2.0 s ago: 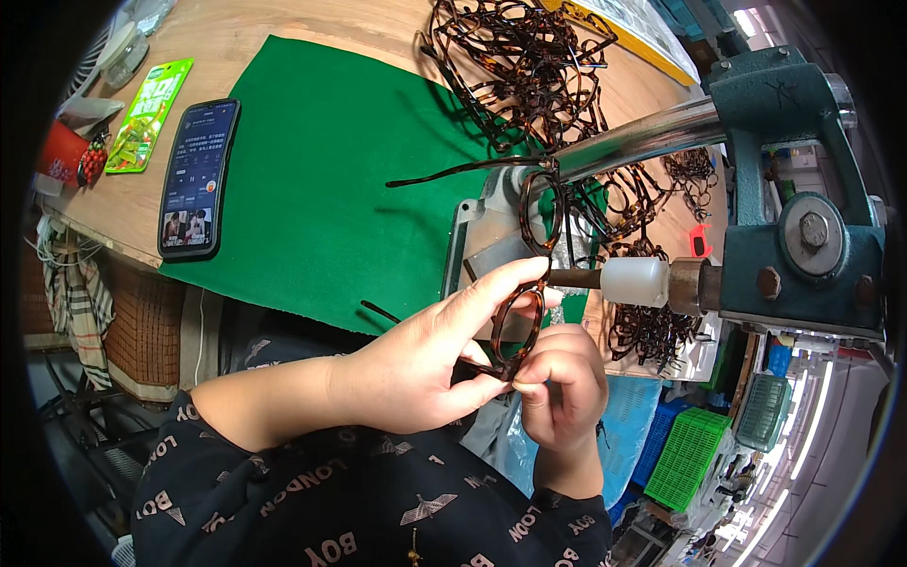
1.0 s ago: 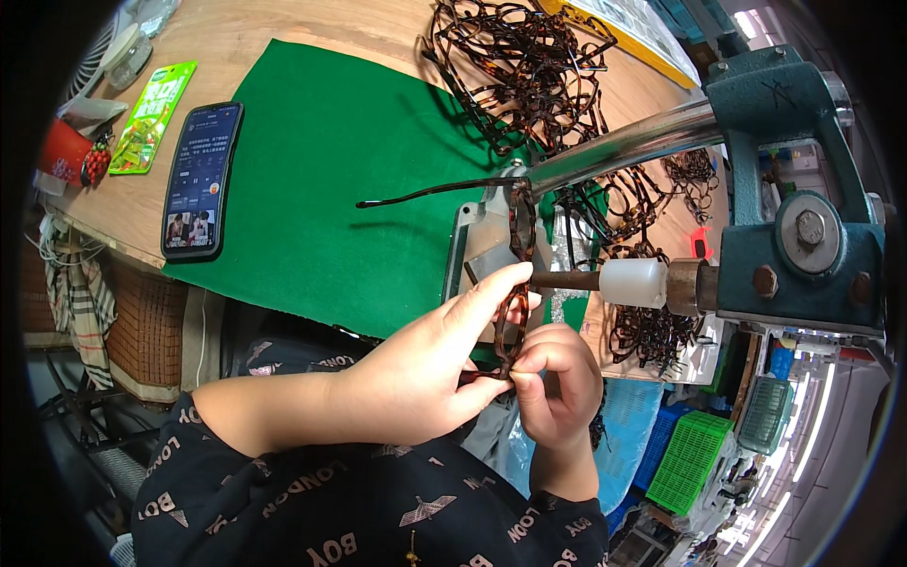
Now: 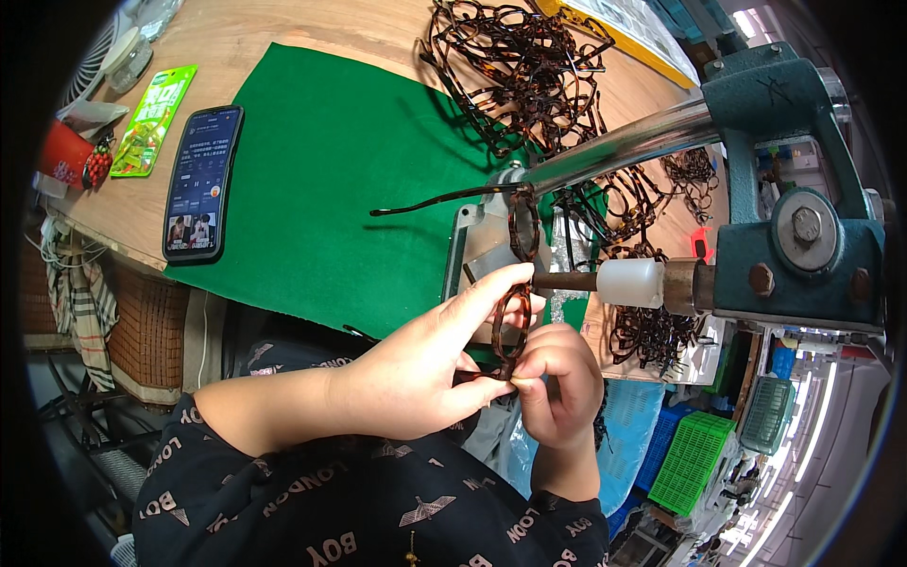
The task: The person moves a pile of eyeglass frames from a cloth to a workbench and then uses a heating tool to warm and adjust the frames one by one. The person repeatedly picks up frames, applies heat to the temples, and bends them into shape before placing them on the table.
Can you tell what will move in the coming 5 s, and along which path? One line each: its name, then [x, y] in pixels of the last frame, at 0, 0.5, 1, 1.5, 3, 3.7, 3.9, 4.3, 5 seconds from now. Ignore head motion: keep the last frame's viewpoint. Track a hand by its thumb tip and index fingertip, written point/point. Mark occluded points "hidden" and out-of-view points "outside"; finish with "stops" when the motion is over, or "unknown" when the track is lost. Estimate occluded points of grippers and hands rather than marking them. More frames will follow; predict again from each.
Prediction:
round tortoiseshell eyeglass frame: [527, 274] [531, 274] [538, 273] [551, 272] [603, 229] [641, 220] [602, 193] [452, 233] [444, 413]
right hand: [509, 370]/[519, 366] [510, 372]/[521, 367] [511, 375]/[524, 369] [519, 378]/[530, 365] [619, 369]/[628, 338] unknown

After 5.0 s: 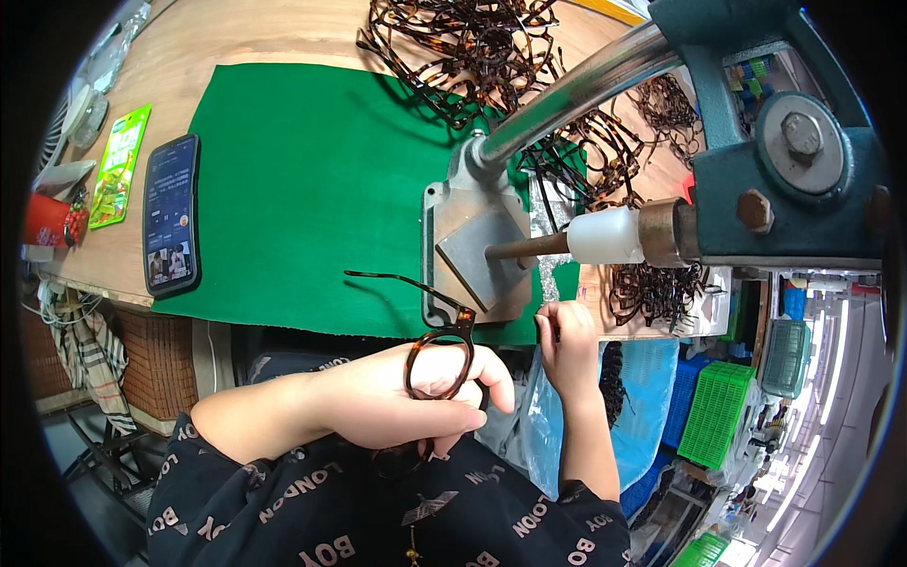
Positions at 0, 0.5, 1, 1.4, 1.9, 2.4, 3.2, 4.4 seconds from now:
round tortoiseshell eyeglass frame: [428, 404] [424, 402] [452, 418] [457, 420] stops
left hand: [483, 421]/[502, 404] [479, 410]/[497, 400] [488, 435]/[501, 427] [490, 438]/[501, 434] [490, 437]/[504, 434] [491, 431]/[502, 428] [497, 441]/[507, 438] [512, 444]/[522, 444]
right hand: [545, 318]/[550, 317] [541, 321]/[547, 318] [508, 354]/[517, 352] [495, 353]/[503, 352] [499, 352]/[508, 350] [502, 351]/[507, 345] [508, 347]/[514, 343] [515, 353]/[527, 341]

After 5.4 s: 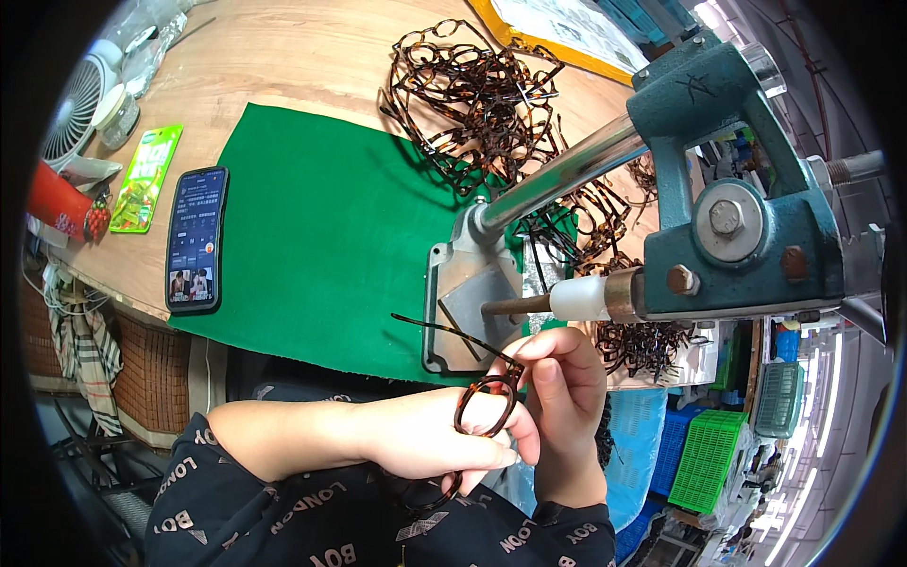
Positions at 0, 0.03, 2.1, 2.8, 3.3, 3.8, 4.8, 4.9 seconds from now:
round tortoiseshell eyeglass frame: [466, 442] [468, 441] [559, 369] [287, 261] stops
round tortoiseshell eyeglass frame: hidden hidden hidden hidden [348, 113] [454, 191] [454, 230] [456, 232]
left hand: [515, 461]/[527, 461] [517, 459]/[529, 461] [590, 356]/[563, 400] [499, 68]/[503, 62] [363, 5]/[383, 33] [414, 283]/[405, 157] [433, 368]/[414, 208] [435, 375]/[416, 210]
right hand: [532, 365]/[523, 349] [536, 364]/[526, 348] [789, 490]/[842, 439] [557, 380]/[562, 369] [534, 361]/[537, 358] [539, 375]/[542, 371] stops

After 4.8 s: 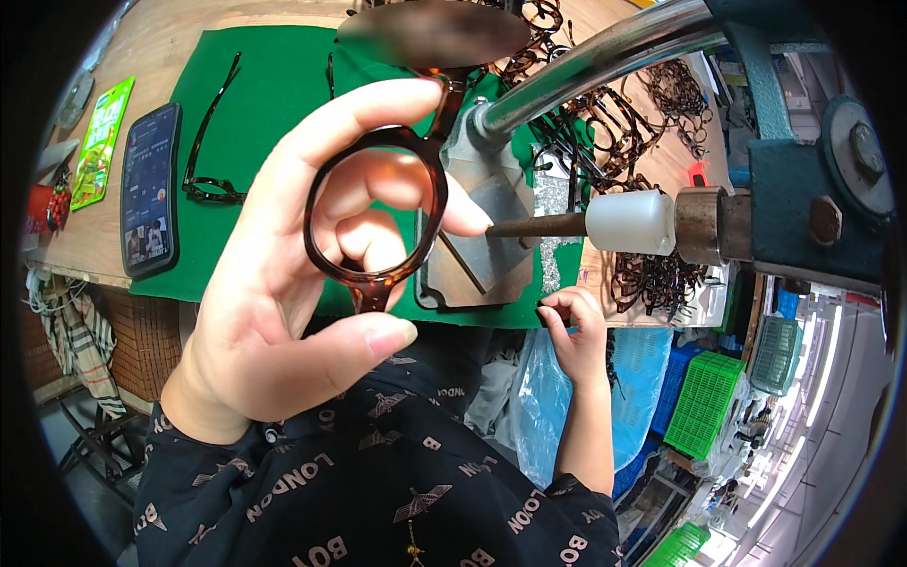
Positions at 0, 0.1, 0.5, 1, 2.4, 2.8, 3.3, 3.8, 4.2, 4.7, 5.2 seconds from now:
round tortoiseshell eyeglass frame: [446, 111] [450, 115] [481, 145] [525, 210] [523, 206] [547, 177] [622, 119] [626, 124] [467, 170] [374, 418] [438, 413]
left hand: [416, 325]/[387, 91] [422, 334]/[390, 93] [445, 356]/[448, 123] [483, 353]/[519, 193] [503, 361]/[528, 190] [539, 358]/[554, 159] [641, 288]/[634, 110] [614, 307]/[616, 104] [434, 324]/[433, 141] [446, 502]/[423, 486] [481, 429]/[486, 419]
right hand: [545, 308]/[549, 304] [544, 307]/[548, 303] [543, 307]/[548, 304] [499, 346]/[516, 339] [515, 328]/[524, 323] [555, 326]/[561, 318] unknown

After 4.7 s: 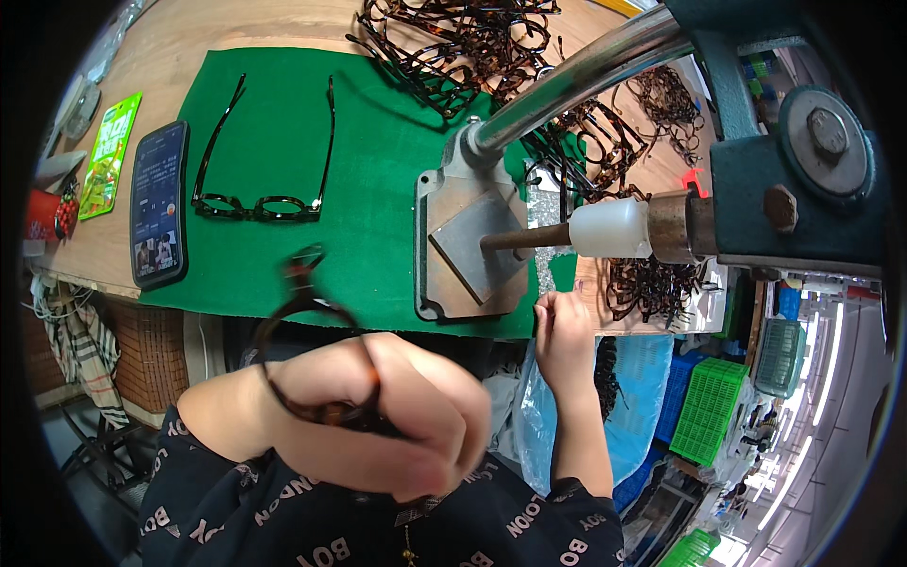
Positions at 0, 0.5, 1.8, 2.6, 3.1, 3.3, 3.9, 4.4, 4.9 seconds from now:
round tortoiseshell eyeglass frame: [371, 422] [436, 422] [448, 423] [449, 424] stops
left hand: [440, 501]/[419, 488] [478, 437]/[484, 427] [485, 440]/[498, 431] [489, 445]/[499, 439] [491, 449]/[502, 445] [494, 451]/[504, 443] [491, 452]/[503, 448] stops
right hand: [543, 308]/[547, 306] [559, 305]/[562, 305] [498, 344]/[509, 340] [501, 343]/[509, 339] [509, 339]/[513, 326] [499, 341]/[501, 323] stops

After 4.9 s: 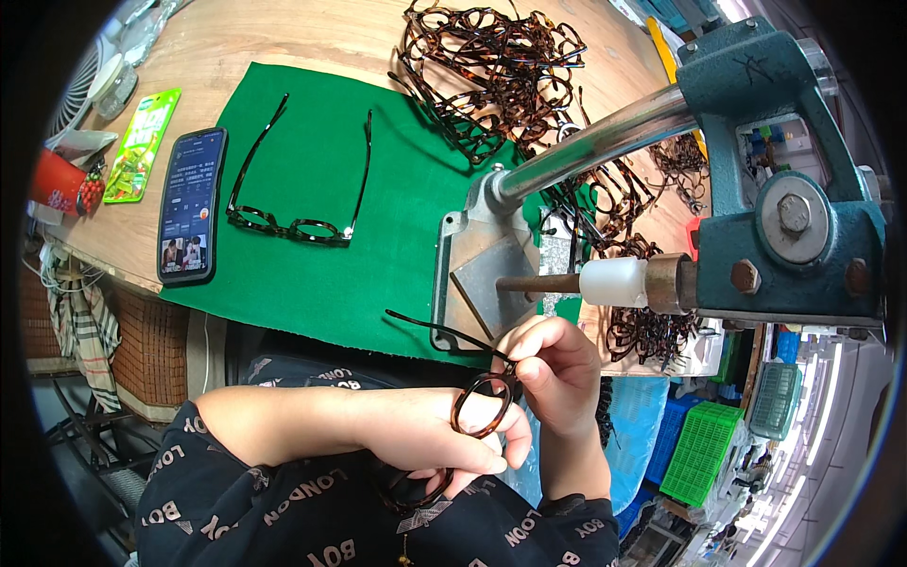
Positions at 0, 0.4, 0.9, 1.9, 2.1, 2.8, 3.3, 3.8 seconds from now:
round tortoiseshell eyeglass frame: [459, 445] [460, 446] [469, 447] [470, 446] [470, 447] [472, 446] [473, 446] [482, 445]
left hand: [501, 468]/[508, 469] [501, 468]/[509, 467] [517, 466]/[524, 464] [517, 466]/[524, 463] [518, 467]/[524, 465] [518, 466]/[525, 464] [522, 468]/[526, 464] [535, 460]/[537, 460]
right hand: [517, 367]/[515, 354] [512, 370]/[513, 355] [536, 351]/[520, 350] [518, 360]/[516, 347] [520, 361]/[517, 348] [519, 358]/[515, 345] [517, 359]/[517, 345] [552, 349]/[530, 337]

